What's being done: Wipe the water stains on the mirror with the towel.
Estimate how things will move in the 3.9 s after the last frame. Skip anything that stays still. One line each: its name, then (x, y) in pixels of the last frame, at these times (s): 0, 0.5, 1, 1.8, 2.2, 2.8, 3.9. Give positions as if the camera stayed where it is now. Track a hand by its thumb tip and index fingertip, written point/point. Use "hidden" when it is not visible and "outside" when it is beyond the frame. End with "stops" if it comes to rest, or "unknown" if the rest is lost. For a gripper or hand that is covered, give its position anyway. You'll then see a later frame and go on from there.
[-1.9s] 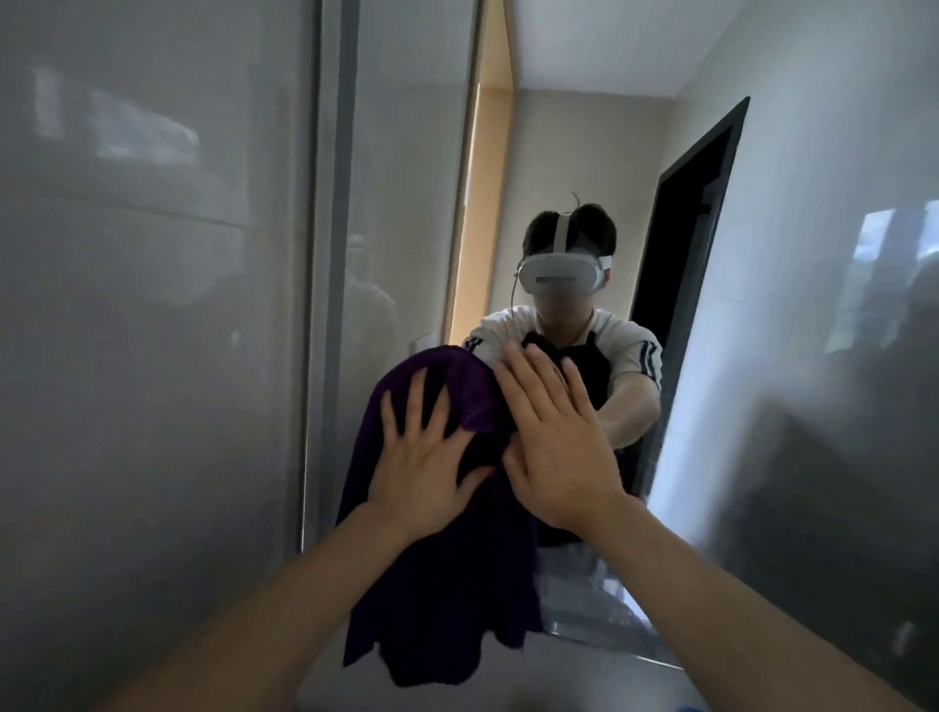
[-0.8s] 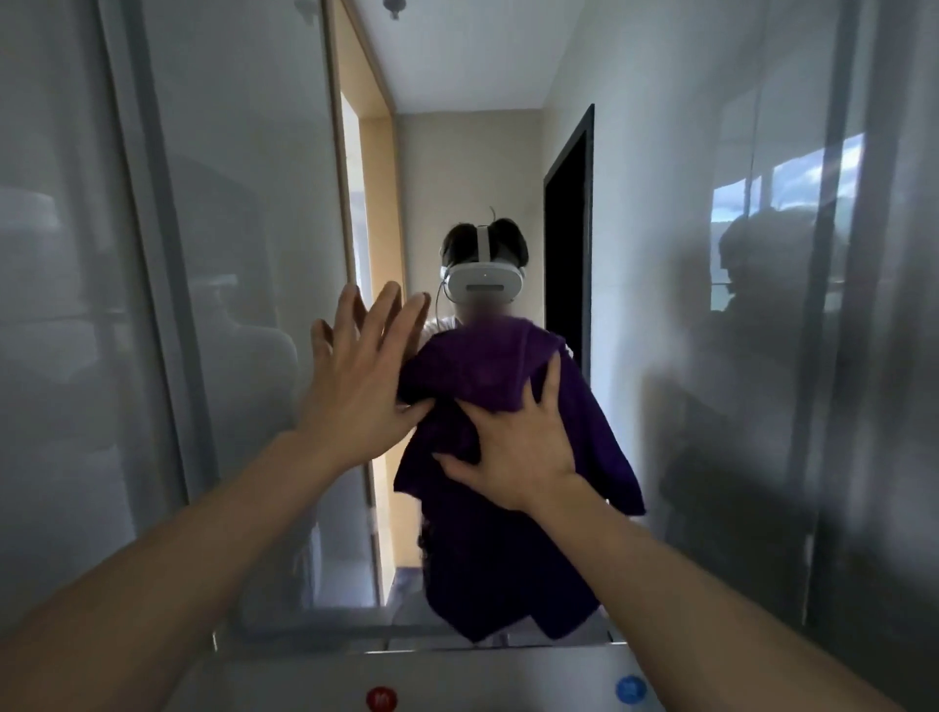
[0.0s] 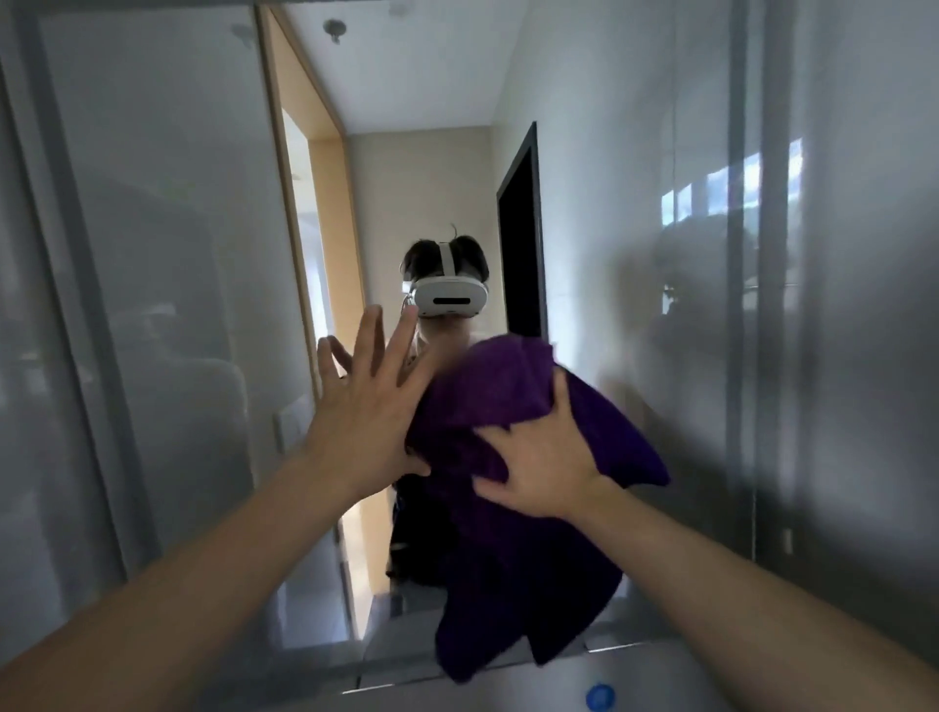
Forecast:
purple towel: (521, 492) (564, 474) (663, 512) (691, 507) (680, 599) (628, 624) (499, 639)
left hand: (436, 479)/(433, 336) (450, 506)/(440, 343) (453, 499)/(443, 337) (516, 498)/(564, 353) (514, 492)/(567, 372) (516, 493)/(566, 377) (462, 473)/(506, 366)
right hand: (473, 480)/(467, 415) (504, 444)/(543, 331) (592, 478)/(630, 439) (654, 457)/(697, 444) (688, 537)/(745, 565) (649, 551)/(707, 581) (479, 683)/(436, 616)

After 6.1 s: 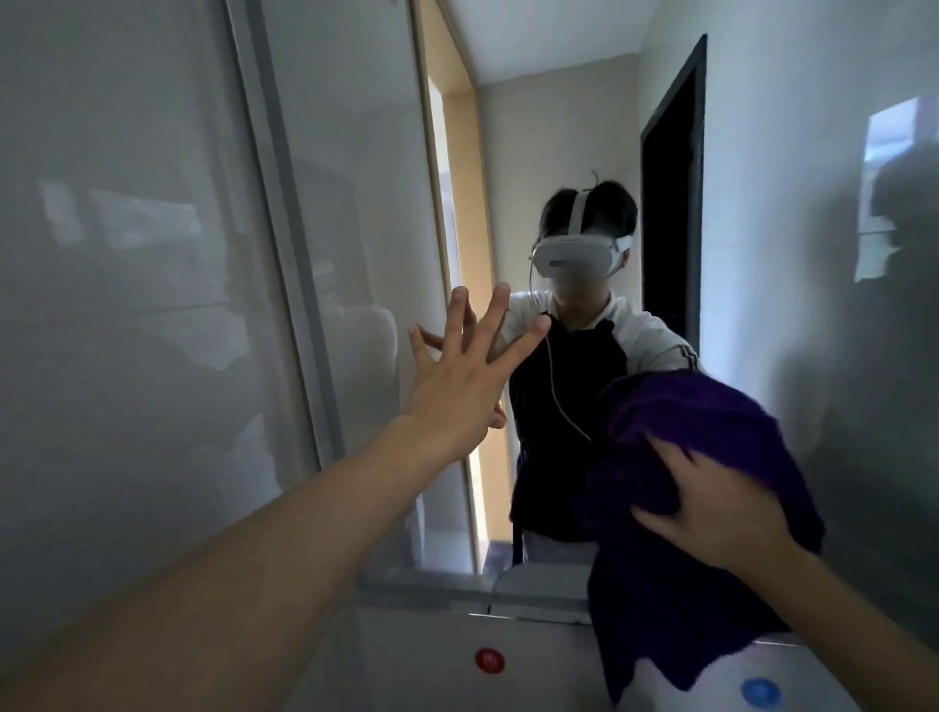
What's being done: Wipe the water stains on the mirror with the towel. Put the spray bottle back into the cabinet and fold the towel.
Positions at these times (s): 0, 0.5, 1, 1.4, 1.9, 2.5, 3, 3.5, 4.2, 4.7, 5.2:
purple towel: (693, 514) (649, 488) (767, 406) (843, 476) (840, 437) (936, 208) (893, 342) outside outside outside outside
left hand: (499, 400)/(536, 311) (502, 416)/(532, 310) (502, 420)/(529, 313) (494, 420)/(533, 313) (643, 377)/(680, 226) (718, 310)/(781, 119) (720, 307)/(773, 121) outside outside outside outside
right hand: (626, 506)/(639, 429) (579, 505)/(557, 409) (645, 365)/(700, 284) (763, 440)/(783, 356) (774, 412)/(775, 307) (839, 116)/outside (819, 254)/(872, 159) outside outside outside outside

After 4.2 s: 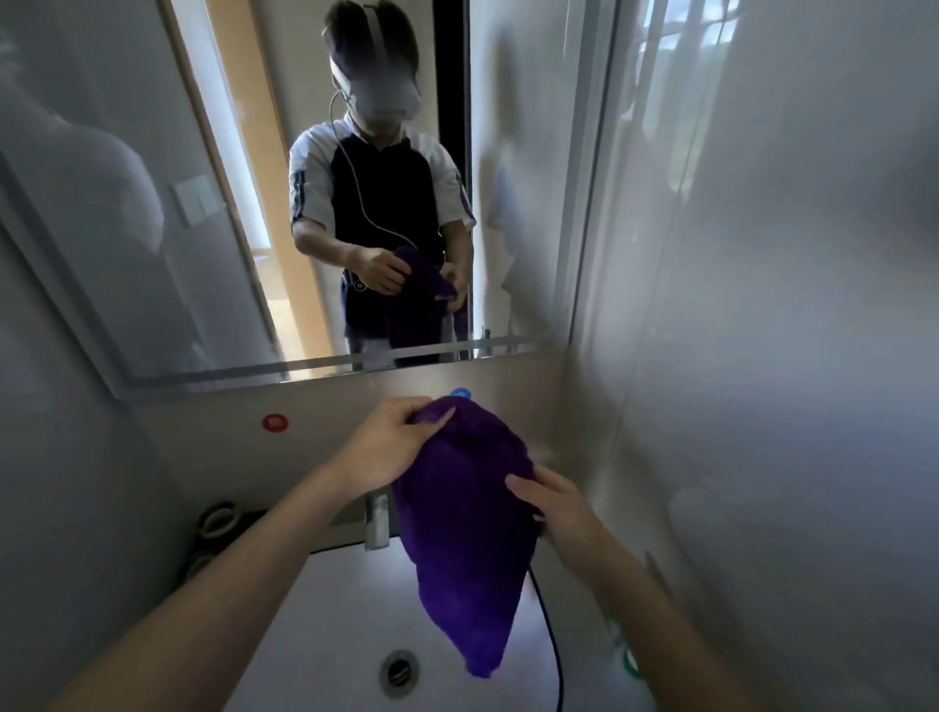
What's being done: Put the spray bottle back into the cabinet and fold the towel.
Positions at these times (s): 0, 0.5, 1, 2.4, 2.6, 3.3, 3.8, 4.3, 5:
purple towel: (467, 521) (480, 555) (494, 588) stops
white spray bottle with green trigger: (628, 661) (628, 648) (628, 635) (615, 620) (490, 646) outside outside outside outside
left hand: (450, 412)/(448, 439) (444, 457)/(439, 473) (489, 562)/(495, 553) (558, 569)/(572, 552) (464, 572)/(474, 537) (338, 624)/(348, 638) (370, 609)/(381, 609) (382, 610)/(396, 620) (384, 603)/(388, 652)
right hand: (504, 488)/(491, 477) (527, 525)/(524, 523) (583, 541)/(578, 529) (618, 583)/(616, 577) (513, 563)/(511, 563) (354, 656)/(359, 662) (391, 624)/(389, 637) (402, 628)/(399, 633) (403, 626)/(394, 639)

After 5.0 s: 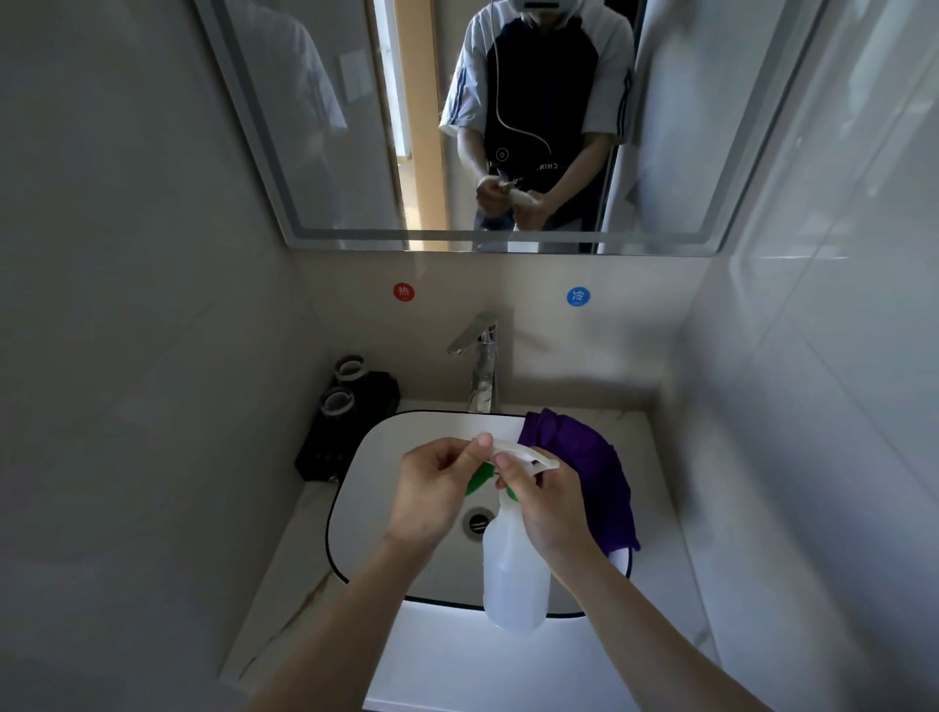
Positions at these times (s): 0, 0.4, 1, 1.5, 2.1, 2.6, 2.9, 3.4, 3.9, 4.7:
white spray bottle with green trigger: (516, 540) (512, 540) (513, 543) (514, 546) (514, 544) (493, 545) (482, 538) (484, 564) outside outside
left hand: (486, 434)/(484, 475) (476, 431)/(480, 473) (482, 423)/(465, 479) (481, 422)/(474, 482) (479, 432)/(489, 451) (477, 422)/(485, 445) (474, 422)/(484, 440) (480, 444)/(497, 464) outside outside
right hand: (502, 452)/(491, 463) (497, 451)/(489, 463) (497, 450)/(492, 466) (497, 451)/(492, 464) (500, 451)/(492, 463) (494, 451)/(485, 470) (490, 446)/(481, 465) (495, 486)/(498, 488) outside outside

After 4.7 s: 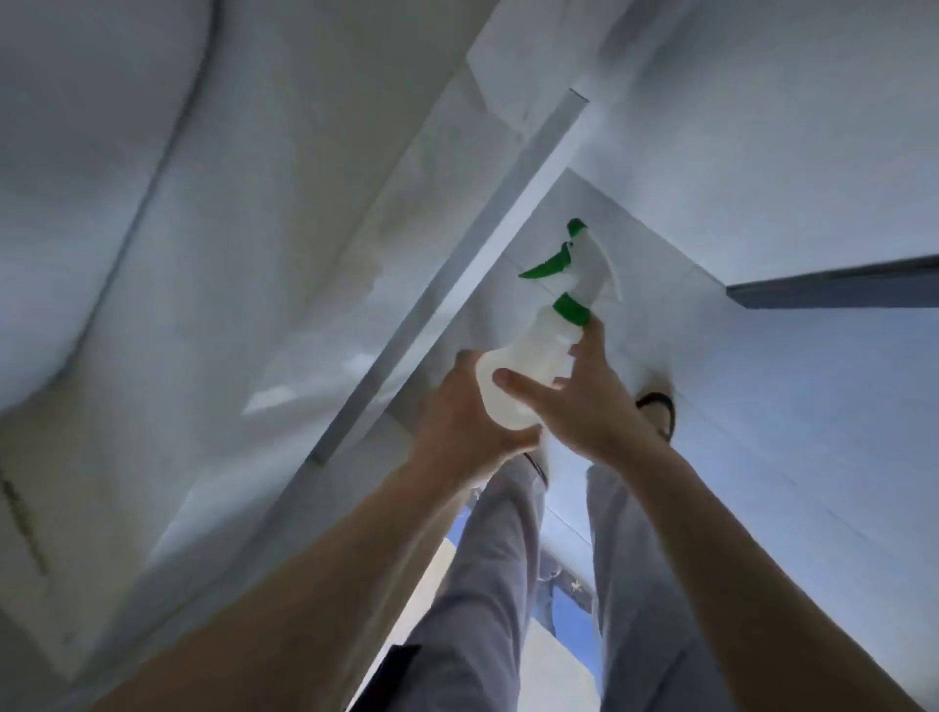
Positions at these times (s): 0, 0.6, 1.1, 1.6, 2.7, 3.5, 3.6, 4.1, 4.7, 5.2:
white spray bottle with green trigger: (540, 345) (507, 229) (482, 215) (459, 201) hidden hidden hidden hidden hidden hidden
left hand: (548, 432)/(496, 368) (524, 290)/(478, 233) unknown
right hand: (496, 369)/(559, 308) (496, 219)/(517, 187) unknown

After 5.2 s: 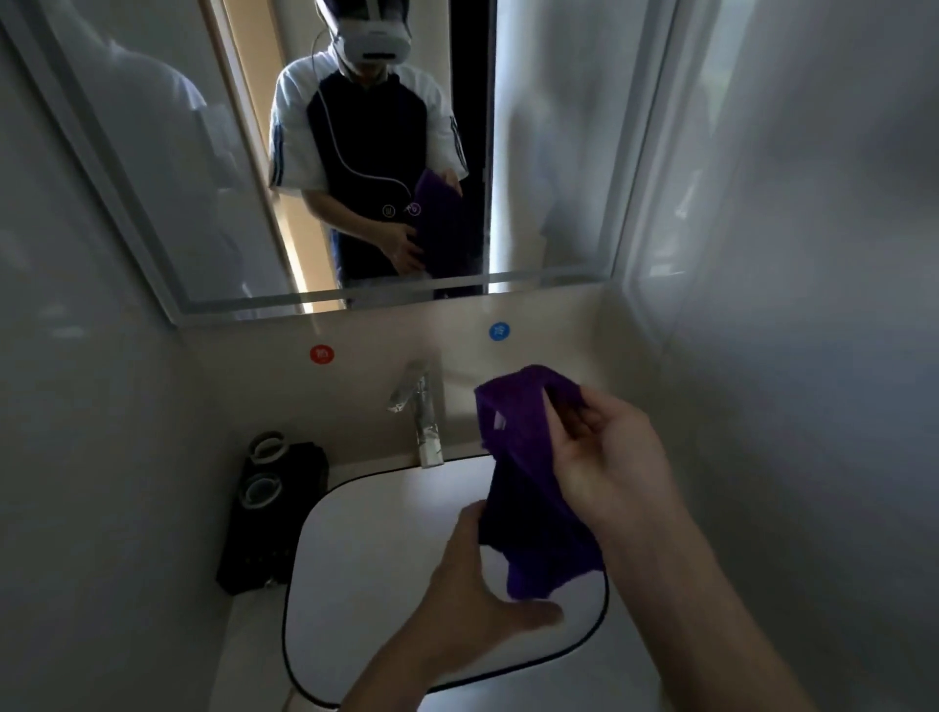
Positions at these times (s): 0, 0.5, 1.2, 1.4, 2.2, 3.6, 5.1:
purple towel: (531, 477) (552, 444) (546, 418) (511, 385) (562, 464) (454, 308) (509, 389)
left hand: (568, 621)/(513, 509) (481, 366)/(522, 387) (509, 389)/(510, 369) (489, 385)/(501, 368) (486, 451)/(502, 427) (327, 183)/(338, 196) (467, 288)/(484, 280)
right hand: (562, 384)/(546, 379) (649, 350)/(643, 343) (503, 471)/(535, 417) (546, 415)/(540, 406) (553, 333)/(530, 350) (622, 214)/(598, 239) (486, 229)/(482, 230)

